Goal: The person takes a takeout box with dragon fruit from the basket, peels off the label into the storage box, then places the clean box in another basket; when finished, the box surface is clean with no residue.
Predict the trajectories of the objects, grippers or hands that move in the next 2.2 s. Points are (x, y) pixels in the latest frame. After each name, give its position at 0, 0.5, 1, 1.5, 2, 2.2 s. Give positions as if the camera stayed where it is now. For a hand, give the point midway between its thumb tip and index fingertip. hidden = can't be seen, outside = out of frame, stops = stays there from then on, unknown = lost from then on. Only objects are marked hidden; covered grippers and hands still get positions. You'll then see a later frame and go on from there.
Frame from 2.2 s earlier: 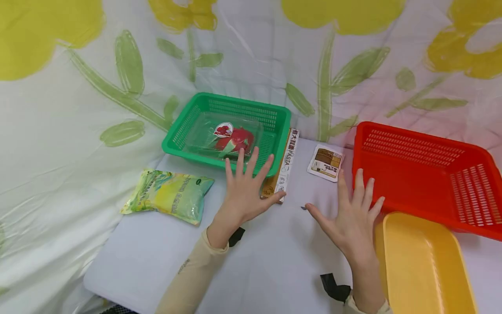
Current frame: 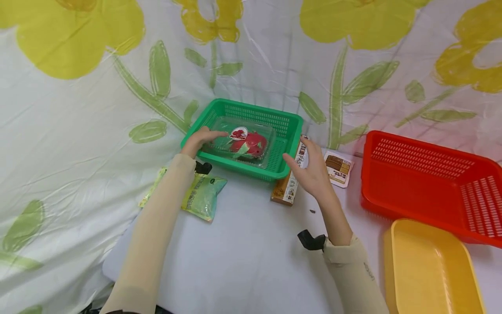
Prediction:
right hand: (289, 145) (263, 131) (257, 127) (259, 135) (259, 133) (260, 125)

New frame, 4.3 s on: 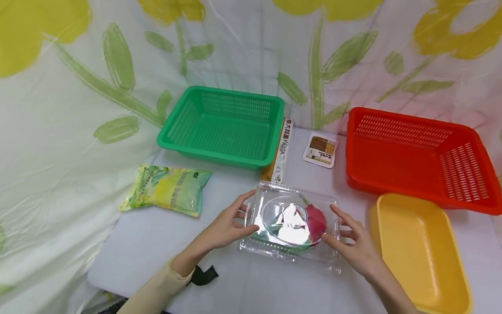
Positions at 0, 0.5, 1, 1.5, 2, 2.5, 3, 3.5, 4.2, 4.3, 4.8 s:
round red and white label: (293, 215) (293, 214) (292, 215) (292, 215) (292, 215) (291, 214) (290, 216) (334, 202) (404, 208) (405, 213) (393, 228)
left hand: (254, 208) (254, 207) (266, 203) (268, 207) stops
right hand: (324, 220) (323, 218) (322, 217) (322, 209) (299, 210) (295, 212) (292, 214) (342, 200) (415, 204) (417, 209) (401, 224)

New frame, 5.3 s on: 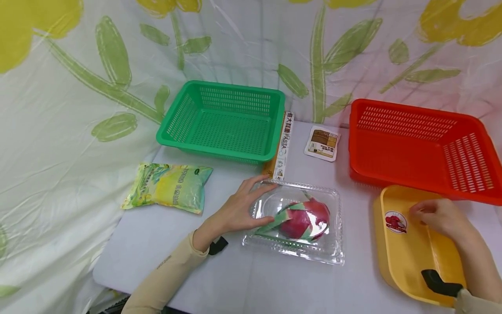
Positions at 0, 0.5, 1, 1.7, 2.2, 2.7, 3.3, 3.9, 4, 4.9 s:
clear takeout box with dragon fruit: (295, 222) (295, 221) (295, 221) (295, 220) (295, 221) (296, 221) (296, 220) (297, 219) (297, 220) (341, 182)
left hand: (272, 204) (272, 203) (272, 203) (272, 202) (271, 202) (258, 193) (259, 195) (262, 196) (263, 196) (307, 155)
right hand: (411, 214) (401, 206) (378, 205) (347, 204) (335, 209) (332, 211) (335, 206) (333, 205) (332, 204) (386, 164)

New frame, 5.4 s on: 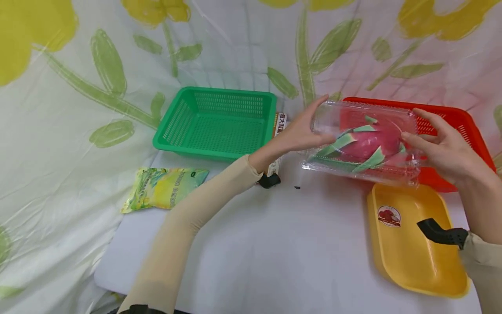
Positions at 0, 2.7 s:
clear takeout box with dragon fruit: (364, 142) (402, 146)
left hand: (330, 115) (387, 113)
right hand: (404, 120) (435, 120)

